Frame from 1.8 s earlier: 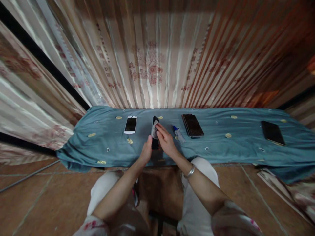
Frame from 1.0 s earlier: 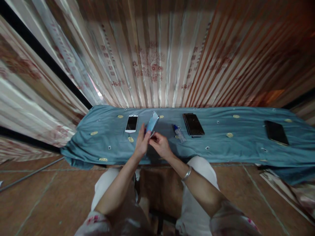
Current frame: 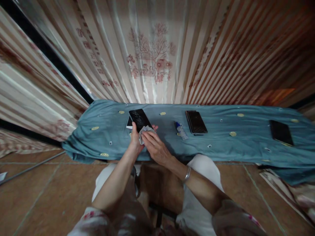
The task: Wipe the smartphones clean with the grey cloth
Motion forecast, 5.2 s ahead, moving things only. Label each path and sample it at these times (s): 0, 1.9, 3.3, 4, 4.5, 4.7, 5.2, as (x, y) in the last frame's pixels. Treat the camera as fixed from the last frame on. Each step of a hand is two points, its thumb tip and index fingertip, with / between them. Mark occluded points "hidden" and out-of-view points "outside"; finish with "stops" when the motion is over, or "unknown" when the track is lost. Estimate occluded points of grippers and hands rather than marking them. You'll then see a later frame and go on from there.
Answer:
blue-purple gradient smartphone: (141, 123) (159, 137) hidden (144, 128) (151, 131) (158, 136) (153, 130)
grey cloth: (144, 134) (155, 126) (154, 136) (151, 137) (147, 139) (154, 130) (148, 135)
left hand: (133, 122)/(153, 126) (158, 135)/(165, 138) unknown
right hand: (147, 145)/(140, 136) (158, 133)/(153, 124) (153, 139)/(150, 131) (153, 141)/(148, 135) (149, 144)/(143, 135) (156, 135)/(151, 126) (150, 144)/(144, 136)

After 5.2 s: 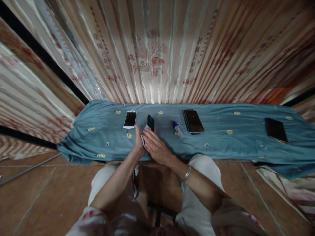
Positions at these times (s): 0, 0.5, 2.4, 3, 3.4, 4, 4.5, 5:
blue-purple gradient smartphone: (150, 130) (157, 137) (152, 131) (151, 130) (149, 129) (153, 131) (155, 134) (160, 138)
grey cloth: (145, 135) (158, 123) (162, 128) (154, 127) (149, 135) (154, 129) (159, 122) (163, 121)
left hand: (136, 127)/(153, 127) (155, 131)/(161, 130) (148, 128)/(146, 121) (151, 126)/(156, 126) (143, 126)/(155, 127) (150, 127)/(159, 127) (152, 130)/(157, 130) (157, 131)/(164, 129)
right hand: (147, 144)/(141, 136) (160, 127)/(157, 118) (161, 126)/(157, 127) (153, 133)/(150, 127) (150, 141)/(145, 132) (156, 135)/(151, 124) (160, 127)/(158, 118) (166, 128)/(161, 118)

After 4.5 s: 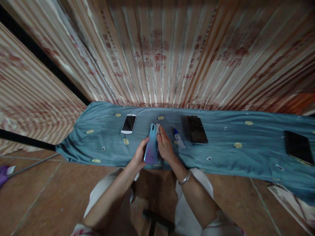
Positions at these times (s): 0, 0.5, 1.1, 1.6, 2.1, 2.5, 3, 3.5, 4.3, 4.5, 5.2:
blue-purple gradient smartphone: (152, 143) (157, 147) (148, 136) (147, 136) (152, 140) (157, 144) (148, 136) (141, 134) (142, 134) (142, 133) (159, 138)
grey cloth: (158, 129) (161, 130) (143, 148) (151, 137) (155, 128) (161, 129) (154, 134) (150, 147) (144, 149) (146, 149) (160, 137)
left hand: (149, 138)/(154, 139) (155, 139)/(162, 137) (141, 132)/(153, 130) (140, 131)/(150, 128) unknown
right hand: (158, 135)/(158, 125) (164, 138)/(160, 126) (148, 158)/(141, 146) (151, 150)/(148, 137) (157, 137)/(153, 127) (162, 134)/(159, 125) (155, 139)/(153, 129) (155, 149)/(147, 141) (148, 152)/(145, 147) (149, 151)/(146, 146) (161, 138)/(161, 134)

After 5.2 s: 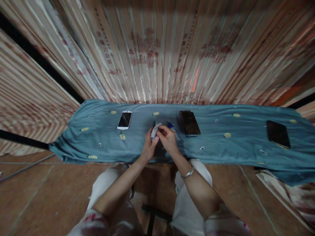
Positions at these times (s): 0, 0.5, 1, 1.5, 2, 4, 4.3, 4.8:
blue-purple gradient smartphone: (154, 131) (157, 133) (159, 134) (161, 135) (154, 139) (152, 140) (153, 139) (146, 127)
grey cloth: (156, 130) (160, 129) (166, 128) (163, 128) (157, 126) (151, 125) (156, 123) (150, 126)
left hand: (157, 137)/(154, 127) (162, 140)/(158, 129) (161, 145)/(160, 130) (162, 146)/(160, 131) (150, 133)/(159, 134) (153, 133)/(158, 134) (155, 134)/(157, 134) (141, 123)/(148, 122)
right hand: (156, 131)/(156, 128) (162, 126)/(160, 122) (166, 125)/(164, 124) (167, 122)/(162, 122) (160, 125)/(158, 120) (156, 131)/(149, 122) (160, 128)/(154, 120) (153, 130)/(152, 121)

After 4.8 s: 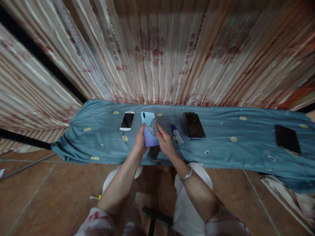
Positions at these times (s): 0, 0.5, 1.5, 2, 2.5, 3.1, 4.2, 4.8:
blue-purple gradient smartphone: (150, 129) (144, 127) (156, 132) (162, 134) (163, 130) (163, 125) (150, 121) (150, 124)
grey cloth: (154, 128) (150, 137) (145, 138) (160, 126) (165, 123) (155, 139) (155, 140) (156, 145)
left hand: (145, 124)/(151, 124) (136, 121)/(149, 119) unknown
right hand: (157, 132)/(155, 123) (156, 141)/(152, 132) (150, 141)/(146, 133) (165, 129)/(162, 121) (171, 129)/(167, 121) (159, 147)/(157, 134) (153, 140)/(152, 129) (157, 143)/(158, 139)

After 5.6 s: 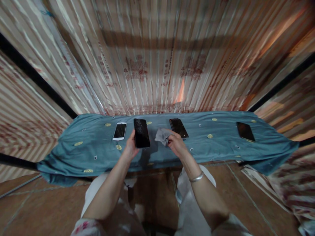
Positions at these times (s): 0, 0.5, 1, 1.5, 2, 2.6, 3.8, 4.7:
blue-purple gradient smartphone: (142, 133) (146, 135) (151, 144) (148, 139) (139, 133) (135, 131) (152, 141) (144, 138)
grey cloth: (163, 136) (141, 144) (149, 132) (150, 132) (137, 143) (144, 141) (155, 130) (141, 147)
left hand: (136, 129)/(144, 128) (134, 131)/(147, 134) (146, 138)/(152, 134) (141, 133)/(150, 128) (129, 131)/(142, 127) (125, 127)/(137, 123) (147, 135)/(156, 131) (132, 133)/(148, 133)
right hand: (166, 138)/(161, 130) (149, 148)/(141, 140) (153, 138)/(148, 127) (155, 137)/(150, 125) (141, 150)/(133, 139) (148, 143)/(141, 137) (156, 132)/(154, 123) (141, 155)/(136, 143)

